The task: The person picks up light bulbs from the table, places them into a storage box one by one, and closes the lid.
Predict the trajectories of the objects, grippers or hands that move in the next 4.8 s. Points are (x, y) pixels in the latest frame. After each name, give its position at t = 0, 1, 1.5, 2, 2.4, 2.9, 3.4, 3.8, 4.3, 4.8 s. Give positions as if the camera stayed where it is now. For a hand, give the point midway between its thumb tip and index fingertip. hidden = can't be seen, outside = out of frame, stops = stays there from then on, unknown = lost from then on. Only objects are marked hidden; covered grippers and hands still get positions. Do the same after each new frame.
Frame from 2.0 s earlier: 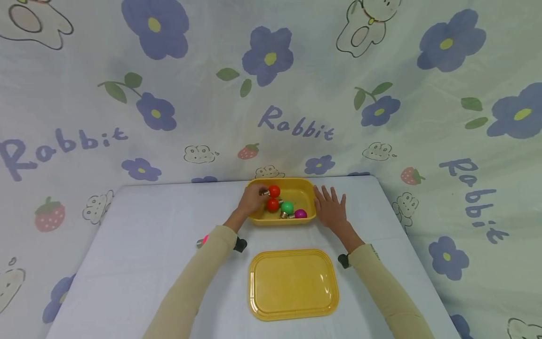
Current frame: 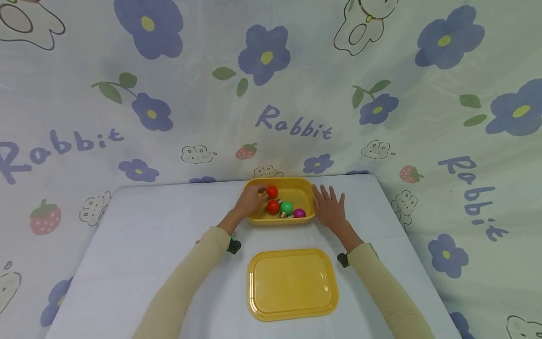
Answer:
pink light bulb: (205, 242) (205, 242) (205, 242) (205, 242) (206, 242) (207, 241) (206, 237) (210, 222) (235, 209) (258, 201)
left hand: (260, 193) (222, 211) (200, 228) (194, 241) (195, 243) (197, 242) (196, 237) (201, 223) (227, 210) (251, 201)

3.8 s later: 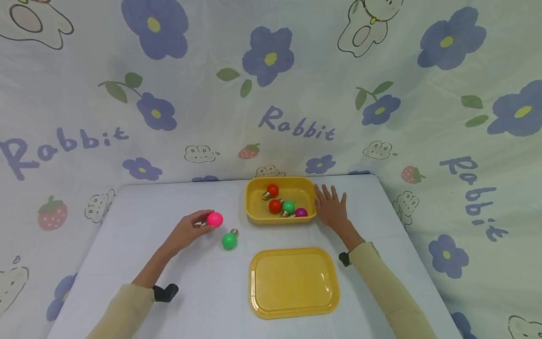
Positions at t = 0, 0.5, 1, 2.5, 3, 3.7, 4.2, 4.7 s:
pink light bulb: (213, 220) (238, 208) (261, 200) (292, 190) (298, 189) (302, 194) stops
left hand: (204, 221) (230, 209) (253, 201) (286, 189) (292, 189) (294, 194) stops

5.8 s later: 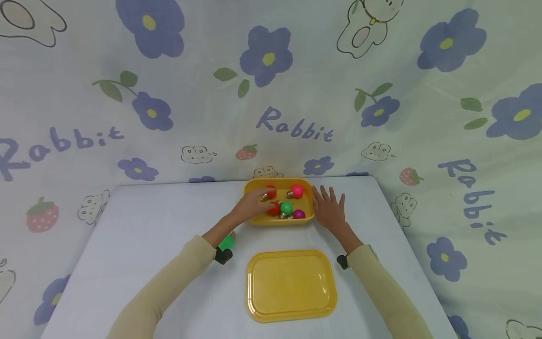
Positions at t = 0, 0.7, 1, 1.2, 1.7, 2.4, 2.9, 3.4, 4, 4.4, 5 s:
green light bulb: (227, 242) (227, 242) (227, 242) (227, 242) (227, 242) (227, 242) (226, 242) (225, 233) (239, 213) (253, 207) (260, 203)
left hand: (266, 198) (217, 226) (206, 239) (204, 244) (206, 245) (213, 243) (215, 243) (214, 236) (229, 215) (243, 209) (251, 205)

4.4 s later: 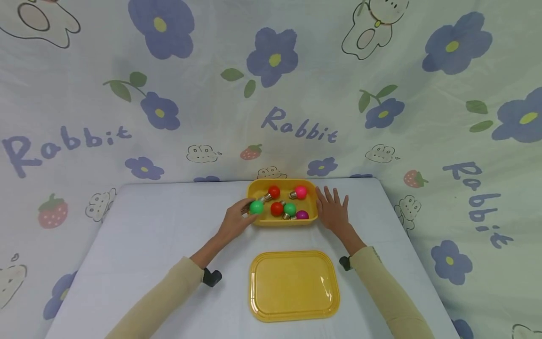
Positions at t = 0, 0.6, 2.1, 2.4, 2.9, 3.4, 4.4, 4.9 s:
green light bulb: (257, 206) (264, 203) (268, 208) stops
left hand: (247, 208) (255, 204) (260, 208) (260, 205) (253, 205) (237, 218) (236, 281) (239, 289)

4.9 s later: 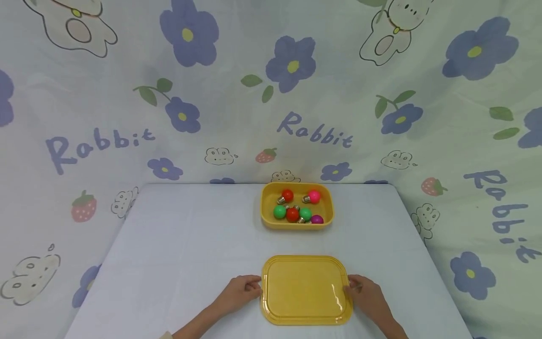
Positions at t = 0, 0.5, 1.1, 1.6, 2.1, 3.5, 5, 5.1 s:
yellow plastic lid: (306, 290) (305, 289) (300, 289) (298, 275) (297, 267) (293, 228) (292, 221) (292, 220)
left hand: (252, 289) (254, 288) (250, 283) (248, 267) (248, 262) (239, 230) (239, 219) (239, 220)
right hand: (338, 286) (336, 287) (331, 287) (330, 274) (328, 264) (327, 237) (324, 227) (325, 227)

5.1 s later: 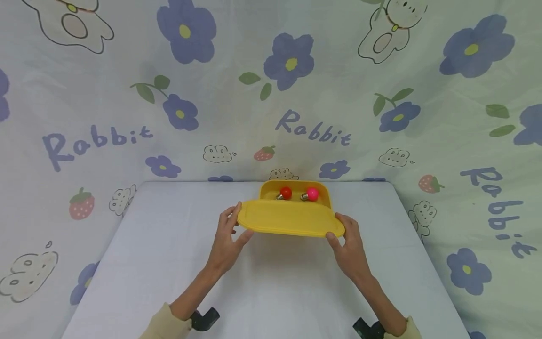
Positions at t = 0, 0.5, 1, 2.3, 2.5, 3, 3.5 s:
yellow plastic lid: (290, 218) (292, 215) (295, 210) (296, 198) stops
left hand: (237, 217) (240, 217) (247, 214) (256, 204) stops
right hand: (323, 224) (324, 222) (325, 218) (317, 209) unknown

